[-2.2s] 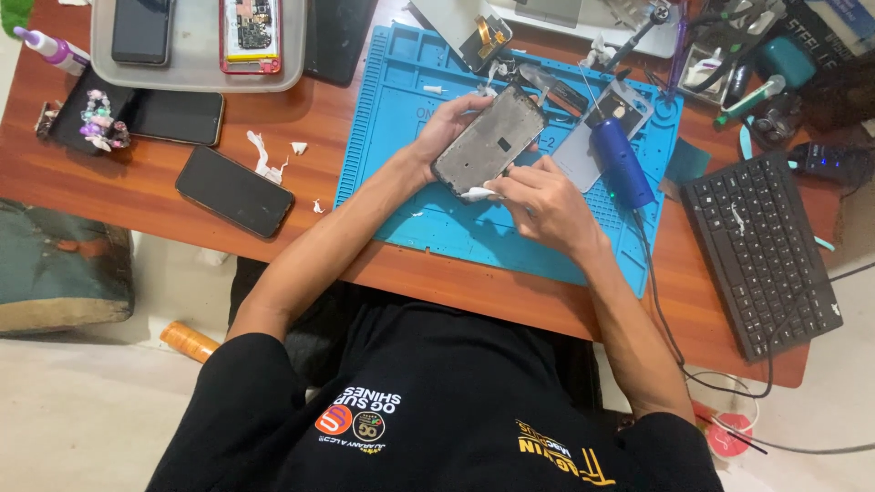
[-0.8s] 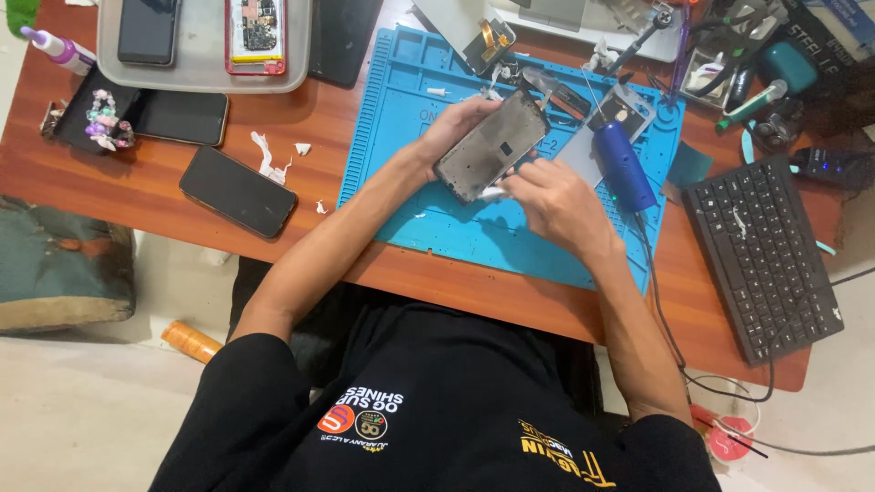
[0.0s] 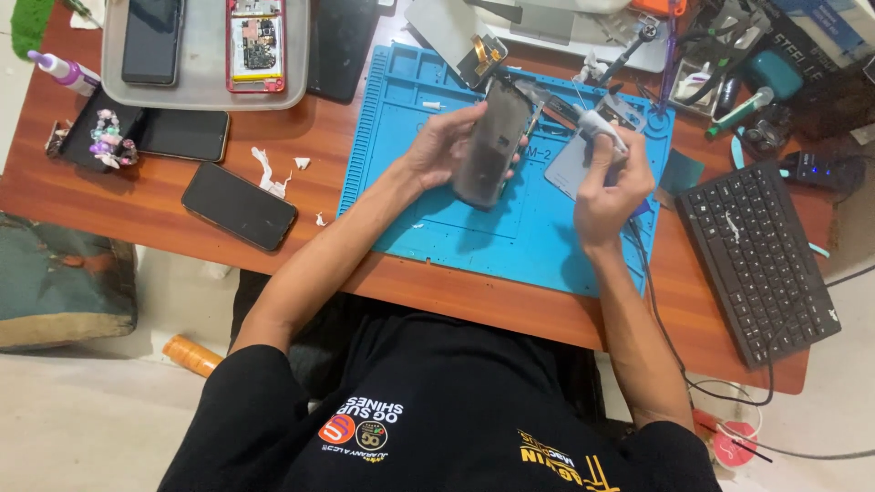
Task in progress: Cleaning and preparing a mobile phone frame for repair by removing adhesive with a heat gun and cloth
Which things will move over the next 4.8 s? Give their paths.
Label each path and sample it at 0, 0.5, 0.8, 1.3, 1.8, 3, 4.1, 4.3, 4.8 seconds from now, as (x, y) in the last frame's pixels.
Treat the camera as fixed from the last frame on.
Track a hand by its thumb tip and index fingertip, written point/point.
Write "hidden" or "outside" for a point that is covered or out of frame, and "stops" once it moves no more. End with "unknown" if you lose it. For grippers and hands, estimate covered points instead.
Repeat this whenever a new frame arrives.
gray phone frame: (494, 142) (503, 83) (530, 99) (508, 159) (505, 184) (496, 185) stops
white glue tube: (602, 130) (592, 117) (614, 111) (578, 124) (547, 144) (534, 149) (528, 153) (530, 150) (525, 155)
left hand: (491, 104)/(517, 121) (489, 116)/(473, 43) (501, 122)/(508, 74) (479, 91)/(526, 121) (493, 126)/(530, 144) (511, 131)/(535, 161) stops
right hand: (608, 134)/(593, 128) (602, 128)/(589, 114) (620, 127)/(610, 106) (584, 127)/(569, 118) (541, 146)/(540, 141) (531, 152)/(530, 149) (525, 157)/(524, 154) (528, 155)/(528, 152) (523, 158)/(523, 157)

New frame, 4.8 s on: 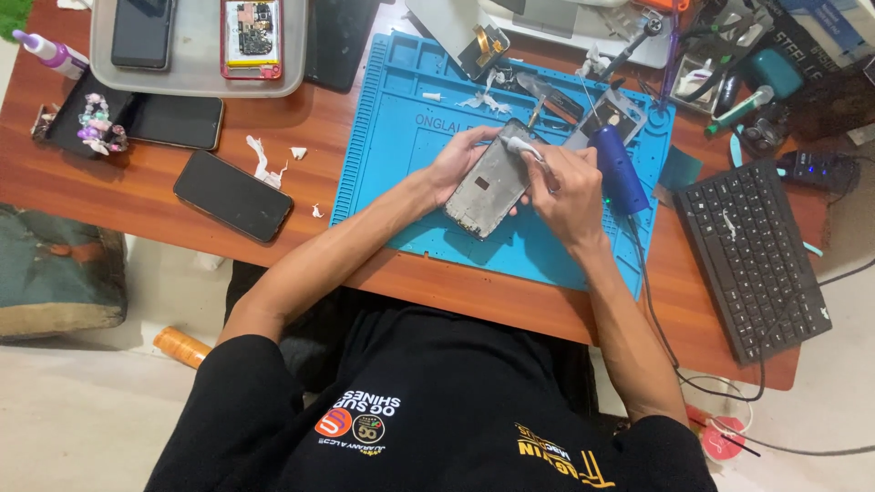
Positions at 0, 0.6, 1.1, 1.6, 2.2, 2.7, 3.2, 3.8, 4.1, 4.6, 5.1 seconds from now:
white glue tube: (526, 149) (524, 151) (521, 155) (519, 156) (515, 160) (511, 164) (508, 167) (504, 171) (502, 172) (500, 176) (498, 178)
left hand: (513, 130)/(535, 154) (513, 129)/(534, 154) (510, 130)/(532, 156) (509, 132)/(531, 156) (510, 130)/(531, 156) (508, 129)/(529, 154) (505, 129)/(524, 151) (502, 131)/(520, 154) stops
right hand: (524, 152)/(524, 151) (521, 154)/(520, 155) (518, 157)/(517, 157) (517, 159)/(515, 158) (511, 163)/(512, 162) (510, 167)/(510, 165) (510, 172)/(507, 171) (507, 175)/(502, 173) (505, 176)/(500, 175) (502, 178)/(496, 178) (501, 180)/(495, 181)

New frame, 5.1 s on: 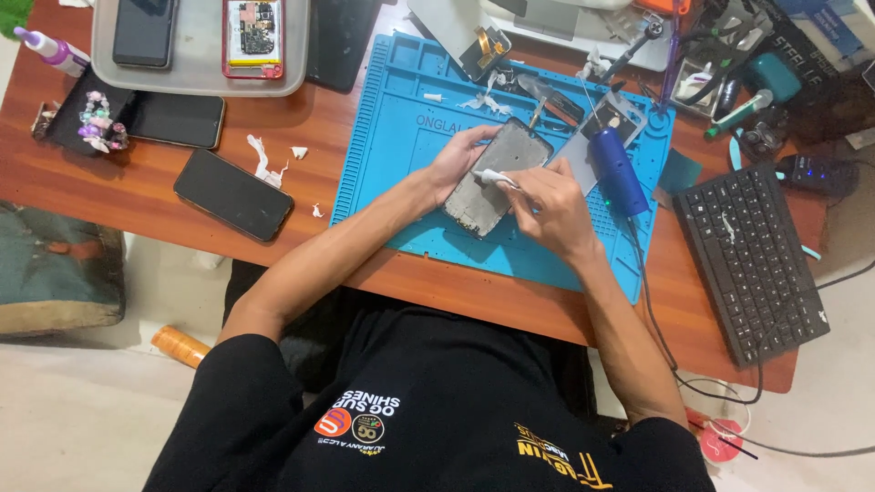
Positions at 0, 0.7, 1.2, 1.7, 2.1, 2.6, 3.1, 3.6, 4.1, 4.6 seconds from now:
gray phone frame: (498, 176) (500, 174) (499, 174) (499, 175) (500, 175) (499, 175) (500, 175) (500, 173) (495, 159) (504, 148)
white glue tube: (499, 179) (494, 185) (492, 188) (487, 193) (482, 198) (479, 201) (474, 206) (473, 207) (486, 197) (492, 181)
left hand: (501, 137)/(517, 158) (505, 130)/(523, 151) (506, 132)/(521, 152) (505, 133)/(520, 152) (505, 131)/(522, 148) (504, 133)/(521, 150) (505, 133)/(521, 151) (505, 127)/(526, 147) (494, 107)/(528, 135) (499, 108)/(534, 127)
right hand: (503, 181)/(496, 182) (496, 186)/(491, 185) (495, 188)/(491, 187) (488, 194)/(485, 196) (481, 200)/(481, 201) (481, 203)/(477, 203) (478, 208)/(474, 209) (478, 211)/(473, 210) (487, 200)/(481, 196) (495, 184)/(484, 174)

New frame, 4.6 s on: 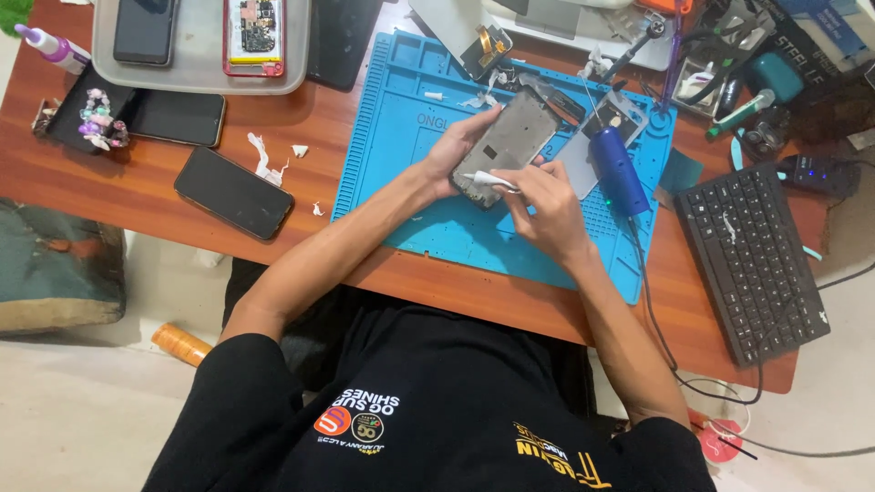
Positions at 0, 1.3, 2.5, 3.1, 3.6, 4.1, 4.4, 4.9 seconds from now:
right hand: (496, 183)/(486, 174) (489, 192)/(486, 186) (495, 193)/(498, 196) stops

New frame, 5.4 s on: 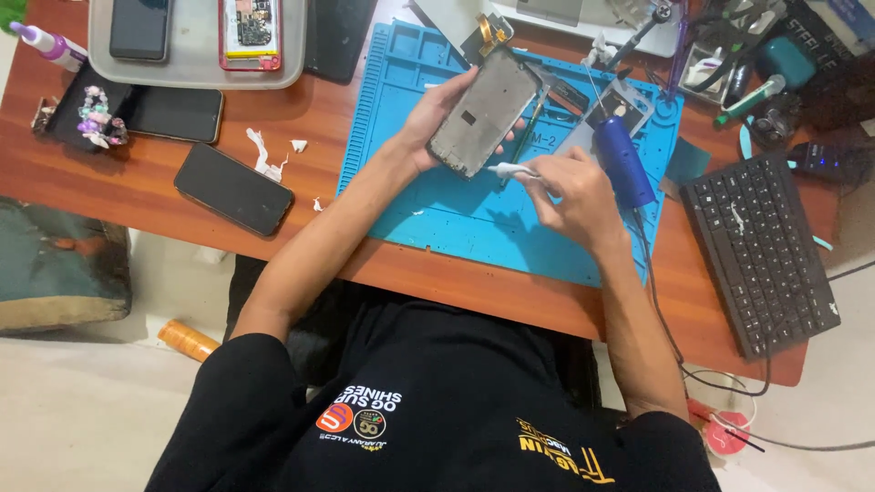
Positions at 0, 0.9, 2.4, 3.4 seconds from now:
gray phone frame: (484, 113) (432, 59) (422, 53) (495, 89)
white glue tube: (515, 169) (488, 195) stops
phone display panel with gold flex cable: (459, 22) (459, 22) (501, 38) (621, 67)
left hand: (476, 71)/(522, 95) (399, 26)/(455, 21) (384, 19)/(442, 9) (490, 86)/(491, 35)
right hand: (518, 176)/(516, 175) (482, 190)/(486, 166) (526, 69)/(519, 56) (562, 121)/(642, 74)

